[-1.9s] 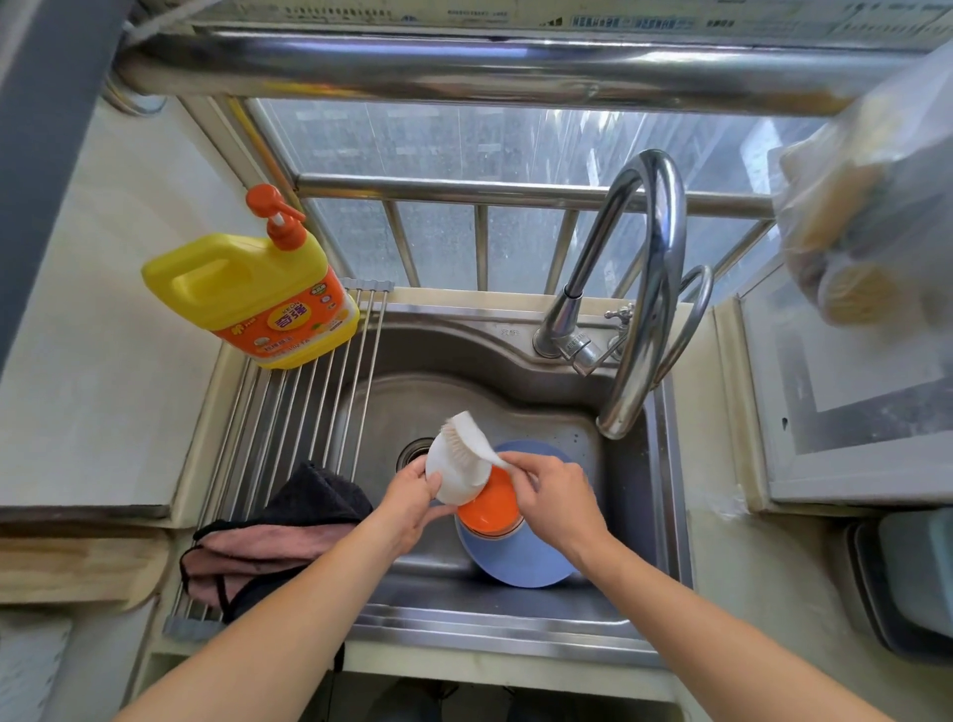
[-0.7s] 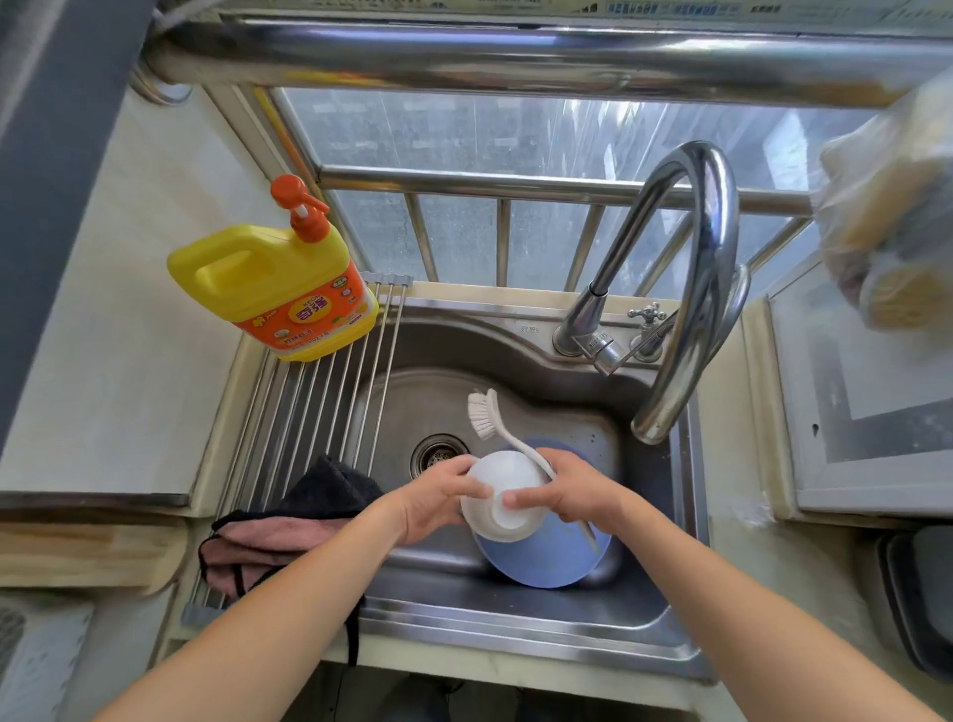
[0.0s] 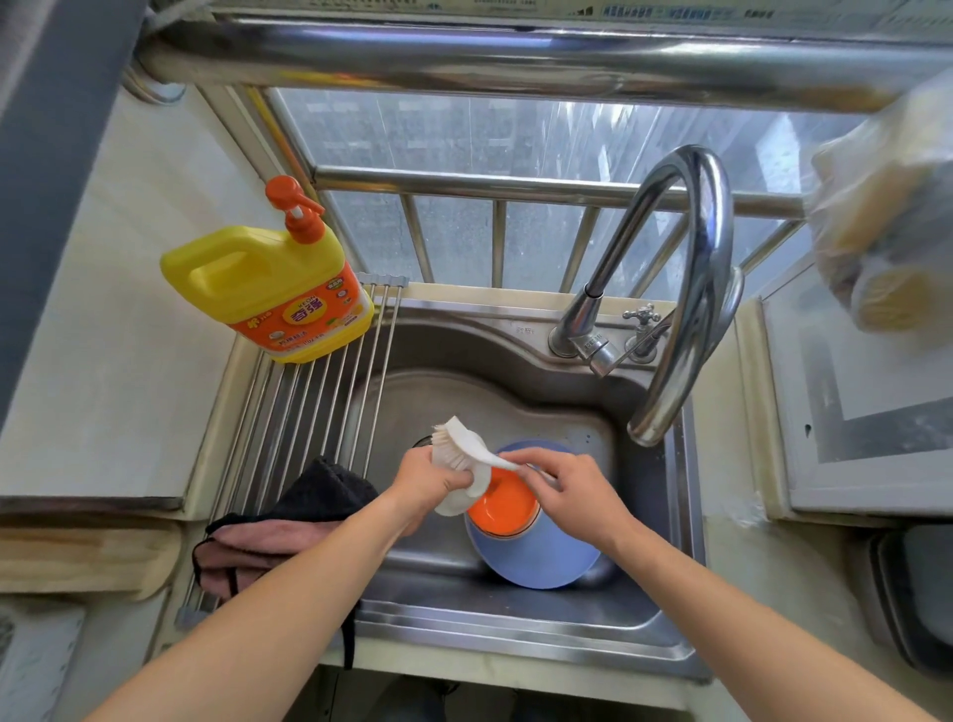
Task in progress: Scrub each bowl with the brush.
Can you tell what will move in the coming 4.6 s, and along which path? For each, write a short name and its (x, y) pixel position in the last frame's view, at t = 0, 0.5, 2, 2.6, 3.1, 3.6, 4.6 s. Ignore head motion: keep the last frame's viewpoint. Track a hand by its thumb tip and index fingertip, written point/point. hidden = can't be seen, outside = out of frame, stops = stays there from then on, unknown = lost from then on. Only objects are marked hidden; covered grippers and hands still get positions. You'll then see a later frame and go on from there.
white bowl: (457, 482) (464, 481) (460, 456) (494, 487) (466, 465) (454, 453) (456, 418)
white dish brush: (493, 460) (497, 467) (517, 455) (525, 441) (503, 424) (520, 442) (533, 437)
left hand: (472, 483)/(467, 466) (479, 486)/(470, 466) (476, 478)/(469, 455) (497, 516)/(502, 482) (486, 474)/(472, 456) (468, 475)/(457, 452) (466, 415)/(449, 410)
right hand: (523, 468)/(503, 461) (521, 474)/(500, 460) (534, 464)/(514, 456) (518, 453)/(509, 466) (518, 436)/(508, 428) (540, 447)/(529, 463) (557, 458)/(550, 489)

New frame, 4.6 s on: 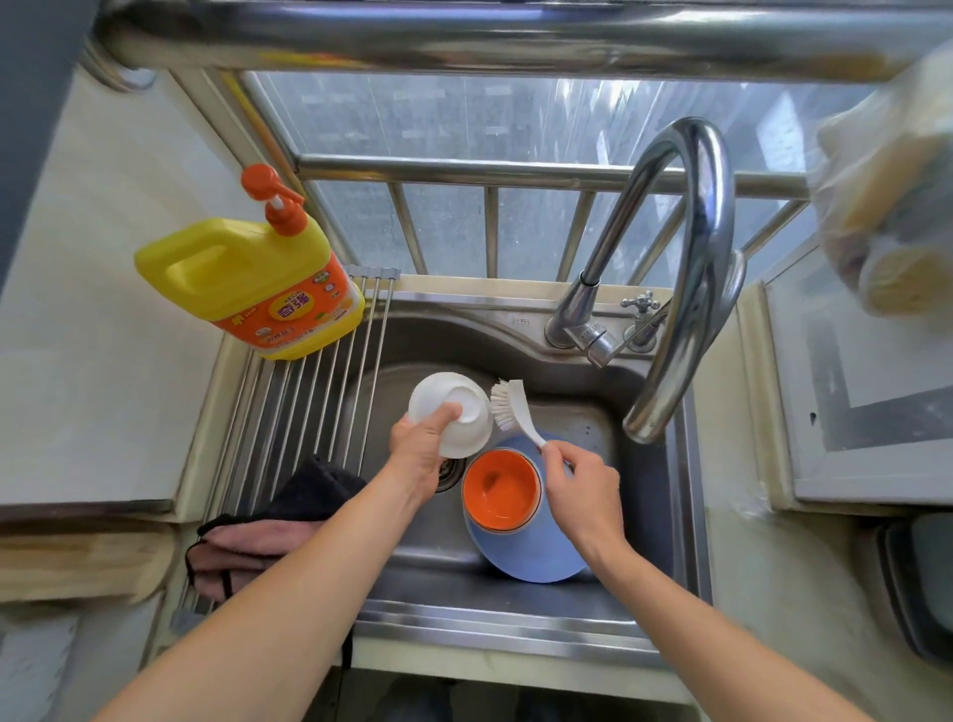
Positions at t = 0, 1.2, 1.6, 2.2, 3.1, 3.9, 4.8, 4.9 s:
white bowl: (451, 412) (446, 448) (448, 439) (468, 405) (476, 412) stops
white dish brush: (530, 430) (512, 448) (519, 446) (527, 444) (535, 473) (531, 481) (518, 516) (528, 487)
left hand: (461, 409)/(445, 404) (464, 454)/(444, 419) (466, 445)/(445, 417) (467, 429)/(464, 440) (466, 496)/(463, 489) (485, 497)/(492, 458) (493, 467)/(502, 449) (497, 468)/(505, 447)
right hand: (555, 452)/(548, 483) (535, 461)/(518, 480) (544, 458)/(541, 484) (547, 458)/(547, 463) (562, 485)/(564, 493) (567, 501)/(551, 491) (553, 513)/(547, 518) (564, 510)/(551, 499)

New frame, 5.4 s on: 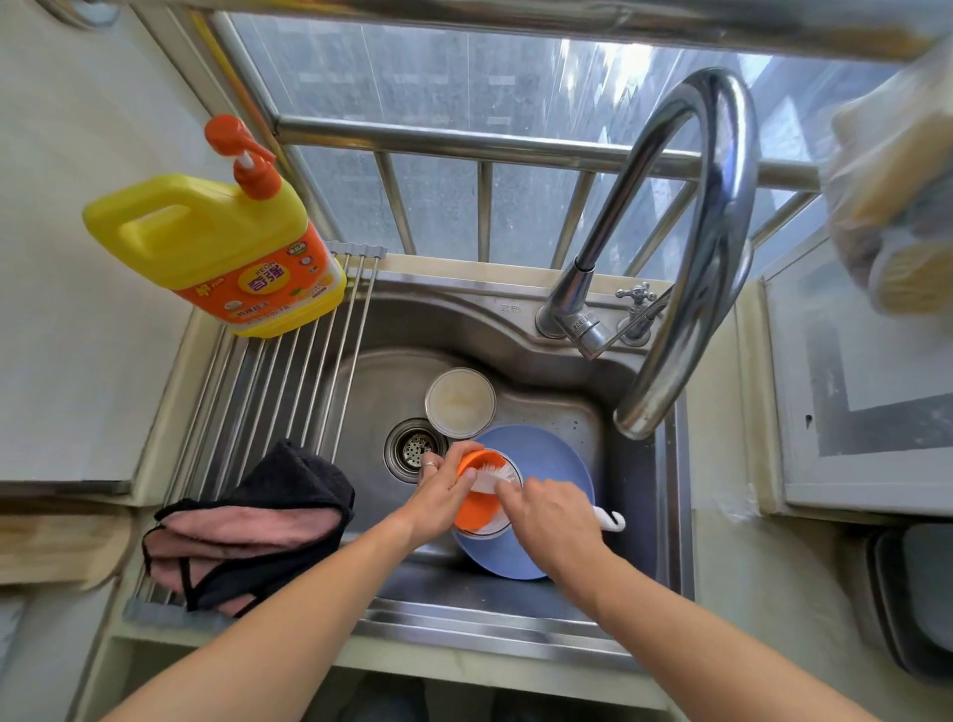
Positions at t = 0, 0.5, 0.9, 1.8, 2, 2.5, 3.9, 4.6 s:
white dish brush: (499, 484) (502, 482) (504, 515) (486, 497) (503, 476) (496, 505) (509, 498) (530, 491)
left hand: (476, 468)/(483, 447) (480, 464)/(487, 447) (479, 462)/(487, 447) (472, 437)/(478, 435) (466, 439)/(474, 435) (473, 449)/(484, 438) (475, 478)/(462, 461) (441, 518)/(443, 529)
right hand: (533, 504)/(515, 495) (541, 503)/(520, 490) (533, 521)/(524, 521) (508, 496)/(503, 501) (532, 492)/(521, 485) (527, 504)/(521, 507) (548, 521)/(518, 493) (554, 498)/(547, 501)

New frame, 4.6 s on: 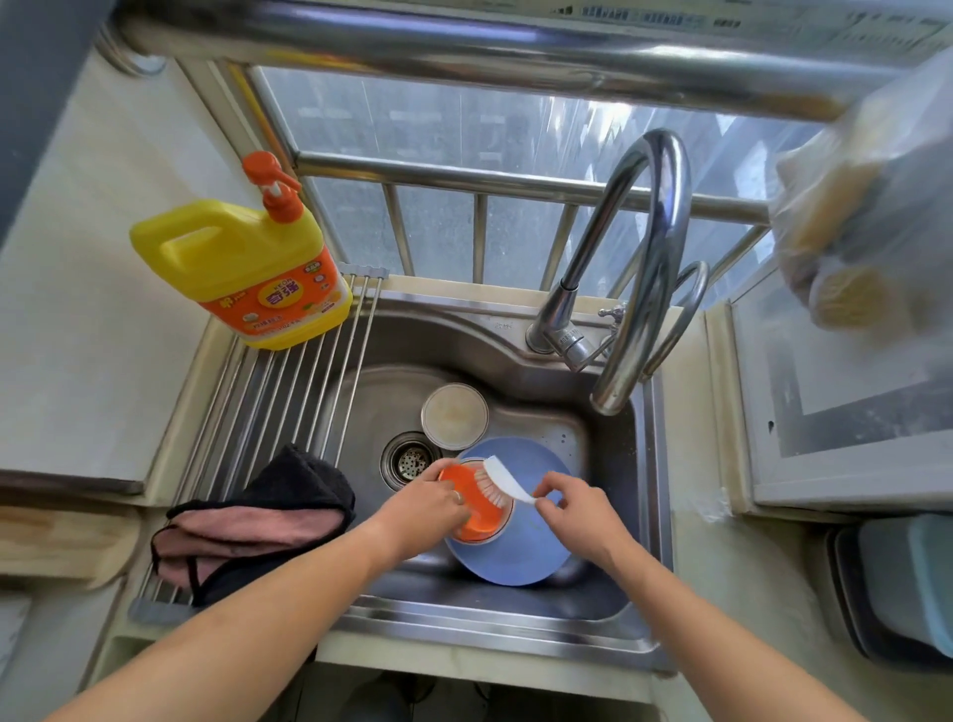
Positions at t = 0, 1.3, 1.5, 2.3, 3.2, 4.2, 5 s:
white dish brush: (521, 494) (524, 467) (519, 458) (485, 475) (502, 476) (483, 483) (494, 470)
orange bowl: (475, 502) (473, 494) (481, 501) (466, 493) (455, 489) (458, 495) (472, 493)
left hand: (436, 523)/(438, 533) (477, 534)/(467, 537) (473, 489)/(466, 505) (469, 506)/(456, 465) (465, 500)/(446, 472) (472, 499)/(425, 471) (469, 511)/(446, 474)
right hand: (543, 501)/(537, 504) (542, 480)/(535, 485) (536, 470)/(530, 476) (510, 479)/(505, 487) (520, 483)/(514, 490) (504, 491)/(493, 489) (516, 480)/(511, 485)

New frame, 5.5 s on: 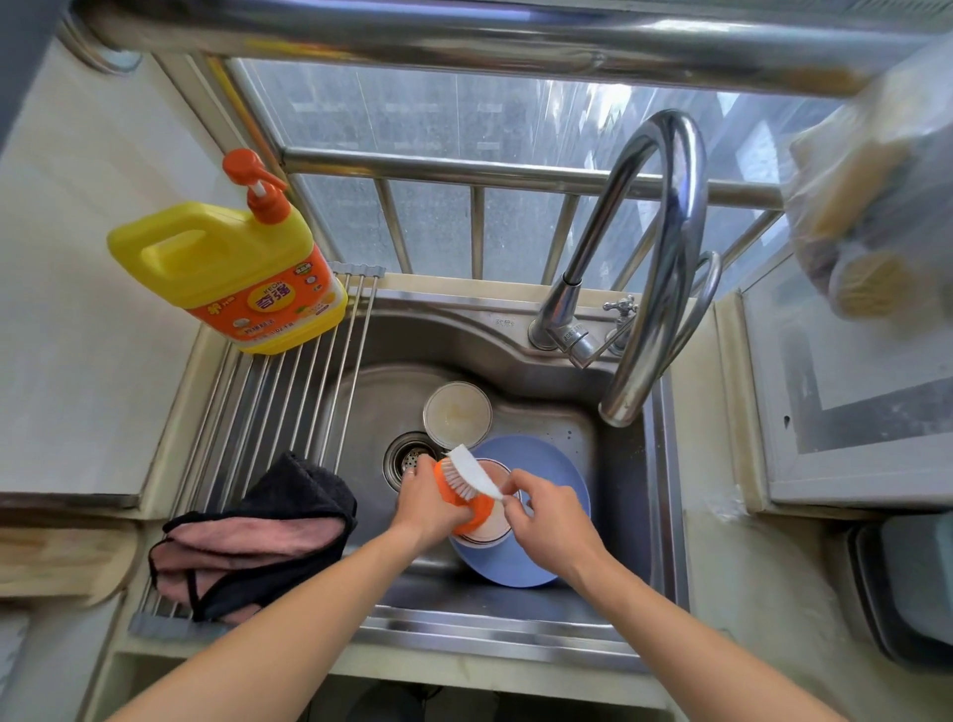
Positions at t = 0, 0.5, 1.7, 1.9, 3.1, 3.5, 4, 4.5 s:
white dish brush: (490, 490) (486, 494) (508, 482) (476, 506) (480, 501) (507, 474) (493, 491) (489, 491)
left hand: (476, 512)/(442, 477) (477, 511)/(436, 482) (478, 523)/(449, 492) (481, 525)/(452, 487) (483, 525)/(453, 488) (485, 531)/(457, 498) (474, 507)/(442, 474) (483, 514)/(443, 486)
right hand: (515, 496)/(507, 499) (510, 504)/(499, 504) (522, 491)/(519, 492) (499, 513)/(488, 505) (504, 509)/(493, 505) (521, 486)/(519, 493) (516, 499)/(505, 494) (510, 504)/(506, 498)

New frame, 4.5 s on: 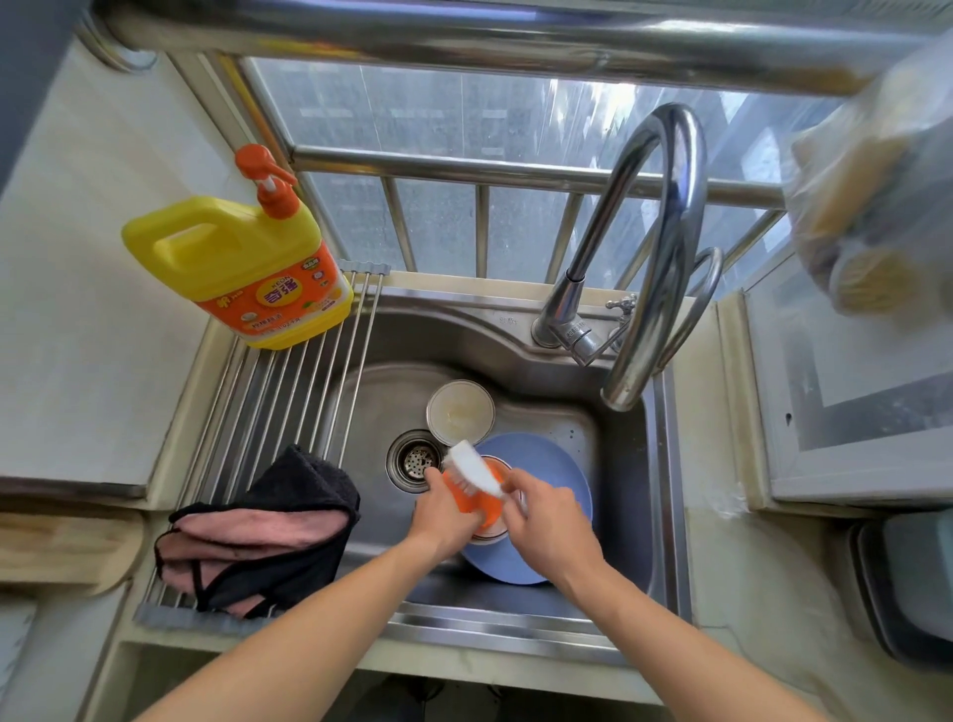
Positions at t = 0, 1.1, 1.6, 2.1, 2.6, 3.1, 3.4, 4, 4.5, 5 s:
white dish brush: (491, 485) (506, 473) (516, 475) (493, 477) (505, 468) (501, 481) stops
orange bowl: (474, 497) (470, 483) (471, 493) (472, 495) (480, 497) (474, 495) (473, 496) (472, 494) (465, 493) (475, 521)
left hand: (485, 509)/(445, 482) (477, 500)/(447, 472) (484, 516)/(440, 482) (489, 518)/(451, 486) (481, 510)/(469, 460) (482, 509)/(450, 473) (472, 509)/(449, 470) (475, 508)/(452, 464) (479, 513)/(440, 489) (490, 507)/(459, 493)
right hand: (512, 498)/(508, 493) (520, 485)/(519, 487) (529, 487)/(529, 495) (512, 487)/(505, 486) (524, 474)/(523, 485) (520, 488)/(514, 486) (510, 495)/(504, 491) (515, 491)/(506, 493) (510, 495)/(503, 493) (515, 492)/(505, 482)

